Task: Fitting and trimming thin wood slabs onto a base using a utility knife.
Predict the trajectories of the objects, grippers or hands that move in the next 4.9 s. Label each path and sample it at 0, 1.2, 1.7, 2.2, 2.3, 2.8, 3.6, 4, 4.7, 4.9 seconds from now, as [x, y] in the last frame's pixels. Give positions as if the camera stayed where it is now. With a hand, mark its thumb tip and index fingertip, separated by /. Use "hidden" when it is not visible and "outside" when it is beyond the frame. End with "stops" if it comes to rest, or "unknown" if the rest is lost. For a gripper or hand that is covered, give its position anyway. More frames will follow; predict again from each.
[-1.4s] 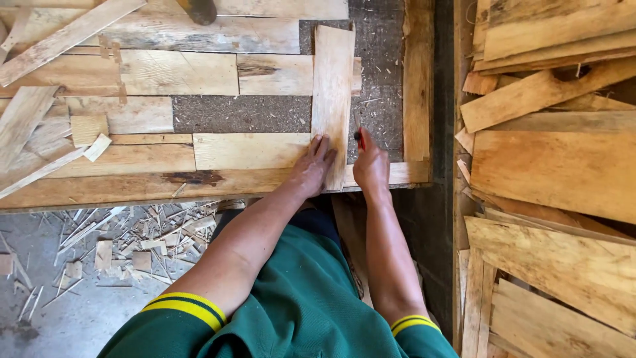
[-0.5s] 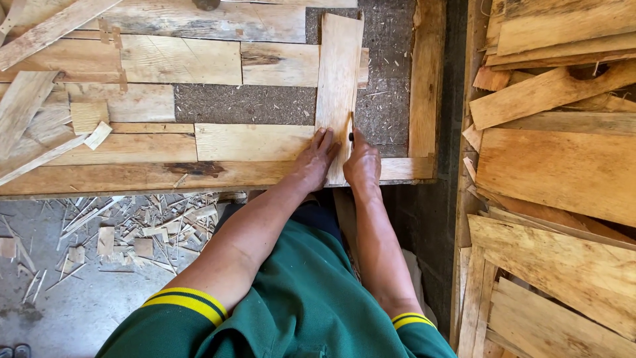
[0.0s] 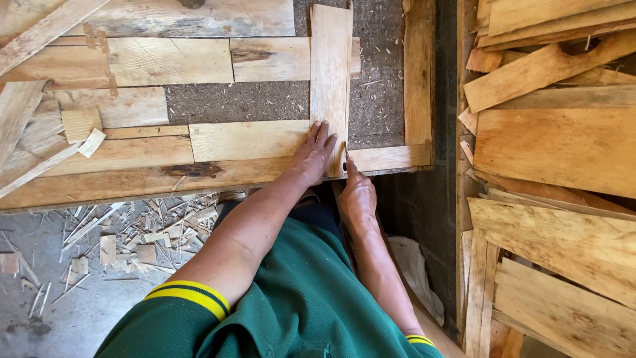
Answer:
red utility knife: [347, 164] [353, 69] [351, 35] [350, 34] [352, 34] [371, 46] [402, 64] [389, 64] [388, 60] [400, 67]
long narrow wood sliver: hidden hidden hidden hidden hidden [351, 96] [393, 83] [401, 82] stops
left hand: [322, 177]/[334, 133] [320, 171]/[333, 133] [319, 168]/[334, 128] [319, 162]/[335, 128] [320, 162]/[336, 129] [316, 164]/[334, 131] [322, 144]/[323, 119] [270, 112]/[255, 83] [278, 114]/[257, 83] [279, 111]/[263, 90]
right hand: [345, 183]/[349, 161] [355, 87]/[360, 61] [357, 56]/[360, 28] [357, 57]/[358, 28] [359, 54]/[360, 26] [370, 98]/[367, 68] [383, 90]/[396, 70] [372, 89]/[380, 70] [373, 81]/[378, 66] [386, 88]/[388, 70]

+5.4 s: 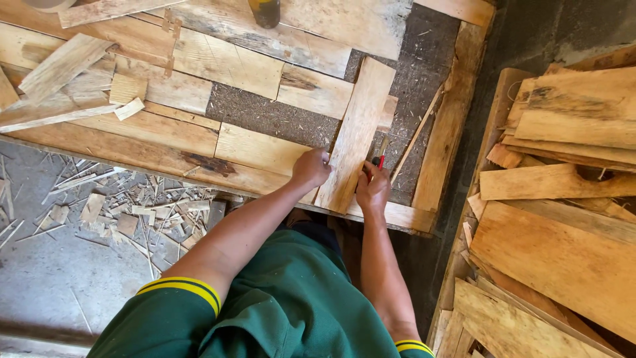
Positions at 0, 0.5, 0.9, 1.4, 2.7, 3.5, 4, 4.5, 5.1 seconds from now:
red utility knife: [380, 161] [375, 171] [369, 170] hidden [336, 176] stops
long thin wood slab with mottled brown grain: [356, 134] [349, 125] [222, 134] [187, 162] [190, 170] [190, 167] [196, 156] [216, 116] [227, 132]
left hand: [332, 168]/[326, 164] [323, 175]/[321, 172] [262, 176]/[257, 176] [233, 191]/[230, 191] [232, 200]/[230, 199] [232, 200]/[230, 196] [237, 188]/[234, 186] [257, 158]/[252, 159] [200, 134]/[201, 132]
right hand: [361, 173]/[366, 163] [380, 189]/[380, 166] [370, 179]/[382, 158] [342, 133]/[353, 85] [338, 131]/[353, 86] [341, 131]/[353, 89] [343, 130]/[351, 89] [302, 147]/[303, 142] [294, 174]/[279, 165]

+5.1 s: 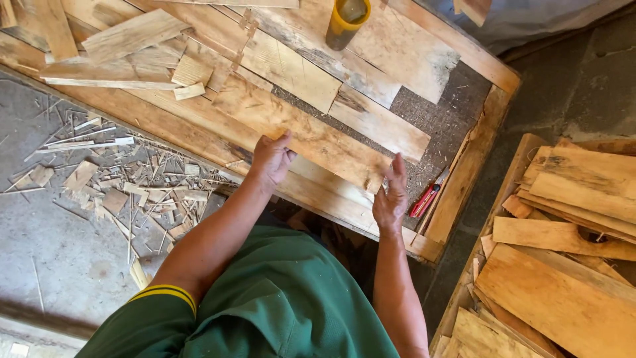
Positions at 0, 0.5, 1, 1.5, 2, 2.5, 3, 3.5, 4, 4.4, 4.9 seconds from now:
long thin wood slab with mottled brown grain: [301, 134] [313, 124] [354, 142] [345, 142] [304, 111] [311, 92] [371, 139] [367, 145] [352, 130] [351, 128] [345, 128]
left hand: [288, 131]/[286, 129] [304, 129]/[304, 125] [285, 120]/[283, 117] [274, 118]/[275, 113] [278, 109]/[276, 112] [292, 66]/[295, 68] [339, 128]/[334, 123] [276, 104]/[279, 102] [258, 116]/[266, 101] stops
right hand: [373, 185]/[373, 175] [374, 172]/[385, 167] [414, 188]/[420, 185] [395, 186]/[399, 188] [366, 175]/[363, 172] [368, 173]/[368, 166] [376, 159]/[376, 159] [379, 165]/[382, 167] [363, 149]/[364, 147] [362, 149]/[361, 149] [356, 151]/[354, 152]

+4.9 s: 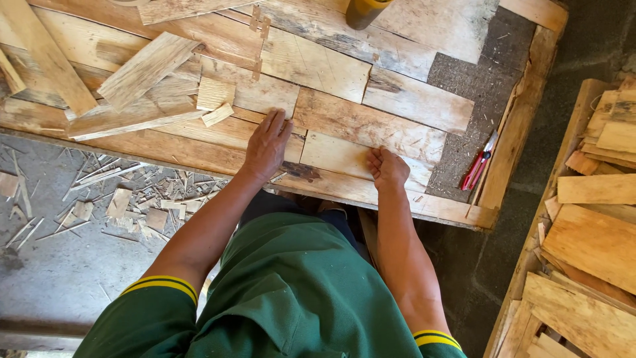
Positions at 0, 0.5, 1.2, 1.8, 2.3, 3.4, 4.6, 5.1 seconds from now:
red utility knife: [479, 165] [479, 165] [479, 165] [479, 165] [479, 165] [477, 163] [450, 161] [451, 164]
long thin wood slab with mottled brown grain: [369, 126] [368, 124] [365, 124] [364, 124] [365, 127] [393, 125] stops
left hand: [281, 137]/[289, 120] [280, 137]/[290, 121] [280, 137]/[287, 120] [283, 135]/[284, 123] [285, 136]/[283, 128] [407, 154]/[414, 129] [402, 156]/[403, 134] [398, 154]/[402, 133]
right hand: [384, 147]/[382, 149] [382, 145]/[380, 149] [381, 145]/[379, 151] [382, 148]/[379, 151] [381, 151]/[378, 152] [460, 176]/[476, 171] [432, 182]/[440, 155] [431, 183]/[438, 161]

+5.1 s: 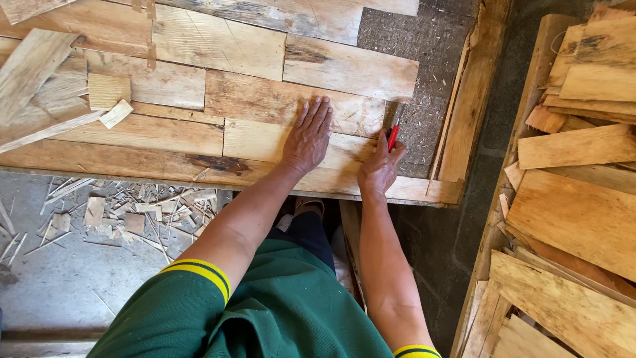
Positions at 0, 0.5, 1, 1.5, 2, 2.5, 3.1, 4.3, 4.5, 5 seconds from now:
red utility knife: [393, 134] [391, 134] [392, 136] [360, 127] [355, 124] [355, 123] [352, 135] [356, 152] [360, 151] [366, 155]
left hand: [328, 131]/[329, 105] [330, 131]/[329, 105] [340, 127]/[331, 112] [337, 125]/[336, 104] [334, 124]/[346, 102] [338, 124]/[347, 102] [342, 123]/[346, 103] [347, 118]/[350, 98] stops
right hand: [379, 159]/[385, 131] [380, 151]/[380, 132] [378, 153]/[380, 131] [360, 152]/[366, 121] [351, 148]/[361, 118] [353, 144]/[358, 116] [350, 157]/[355, 129] [346, 176]/[352, 147] stops

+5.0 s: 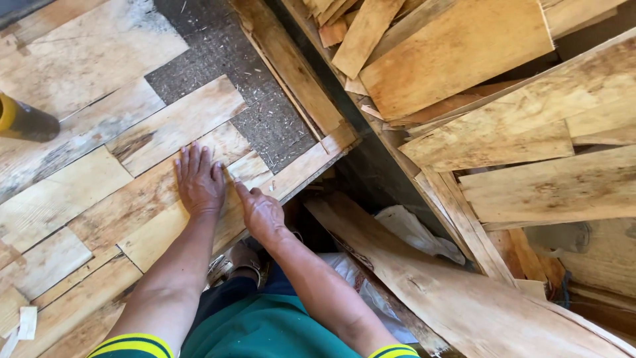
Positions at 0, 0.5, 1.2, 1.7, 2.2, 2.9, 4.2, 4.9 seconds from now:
red utility knife: [237, 183] [241, 181] [241, 182] [233, 181] [230, 182] [212, 152] [214, 150] [219, 160]
left hand: [218, 164]/[208, 148] [222, 164]/[212, 148] [223, 164]/[213, 149] [209, 159]/[199, 145] stops
right hand: [251, 205]/[239, 180] [255, 207]/[245, 181] [255, 207]/[246, 182] [250, 196]/[236, 178] [244, 195]/[230, 176] [228, 167]/[211, 142] [226, 159]/[214, 140] [232, 169]/[222, 155]

